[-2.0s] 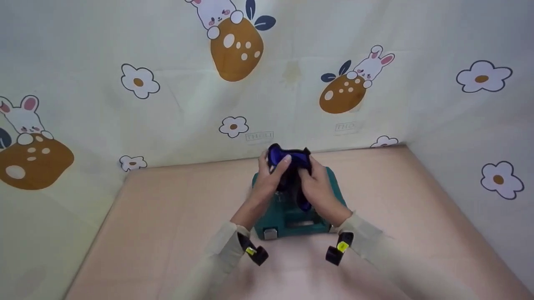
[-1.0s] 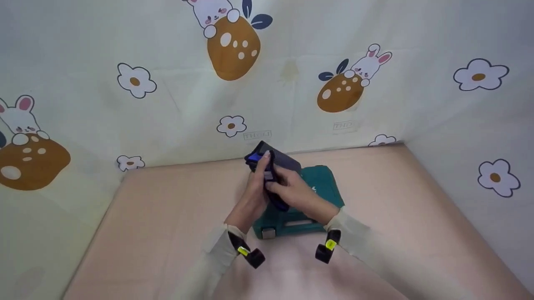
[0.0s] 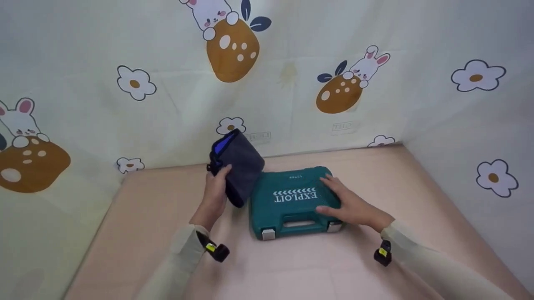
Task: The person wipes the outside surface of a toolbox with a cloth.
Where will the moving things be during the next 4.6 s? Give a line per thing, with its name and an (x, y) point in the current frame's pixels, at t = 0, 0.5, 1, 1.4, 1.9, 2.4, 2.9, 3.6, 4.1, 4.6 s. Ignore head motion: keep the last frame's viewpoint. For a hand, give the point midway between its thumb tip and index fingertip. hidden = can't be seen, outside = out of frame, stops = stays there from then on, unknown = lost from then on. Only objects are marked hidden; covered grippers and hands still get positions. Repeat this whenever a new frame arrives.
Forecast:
dark grey and blue cloth: (238, 165) (242, 174) (246, 174) (246, 176) (244, 185) (244, 194) (243, 196) (277, 178) (302, 180) (329, 171)
left hand: (222, 167) (235, 176) (241, 187) (239, 192) (237, 206) (237, 218) (237, 214) (274, 184) (295, 199) (303, 237)
right hand: (314, 196) (318, 209) stops

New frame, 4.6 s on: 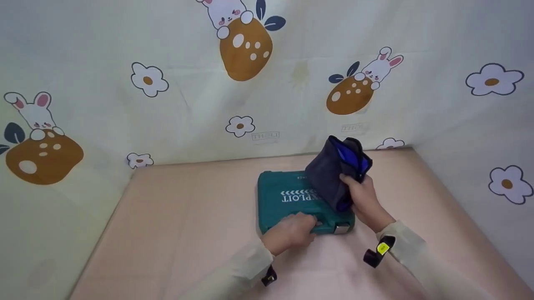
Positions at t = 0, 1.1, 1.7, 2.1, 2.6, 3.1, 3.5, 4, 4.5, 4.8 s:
dark grey and blue cloth: (338, 172) (378, 153) (376, 163) (376, 170) (367, 171) (362, 169) (347, 161) (290, 148) (263, 185) (264, 185)
left hand: (310, 237) (302, 181) (299, 169) (297, 178) (295, 182) (283, 183) (261, 218) stops
right hand: (341, 172) (379, 154) (376, 164) (378, 170) (370, 173) (367, 170) (348, 164) (291, 160) (264, 193) (265, 193)

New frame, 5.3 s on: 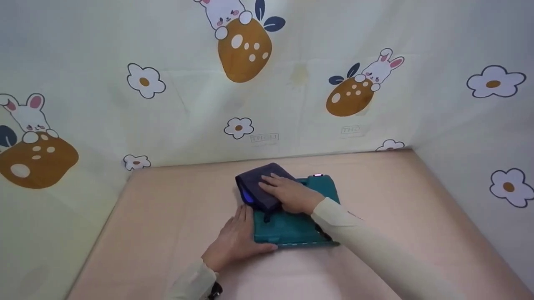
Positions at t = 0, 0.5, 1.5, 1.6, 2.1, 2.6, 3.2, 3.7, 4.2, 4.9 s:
dark grey and blue cloth: (263, 187) (270, 187) (285, 184) (286, 184) (294, 183) (302, 183) (313, 183) (318, 187) (322, 194) (325, 211)
right hand: (266, 195) (273, 194) (286, 191) (288, 190) (295, 189) (305, 186) (318, 187) (322, 194) (324, 202) (322, 222)

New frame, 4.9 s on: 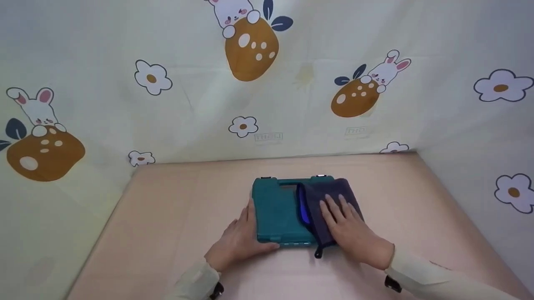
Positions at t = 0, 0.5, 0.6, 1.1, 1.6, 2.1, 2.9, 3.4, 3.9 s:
dark grey and blue cloth: (328, 212) (322, 214) (317, 215) (288, 220) (286, 219) (281, 211) (278, 197) (312, 189) hidden
right hand: (325, 222) (310, 228) (306, 228) (279, 236) (275, 234) (272, 225) (276, 209) (308, 200) unknown

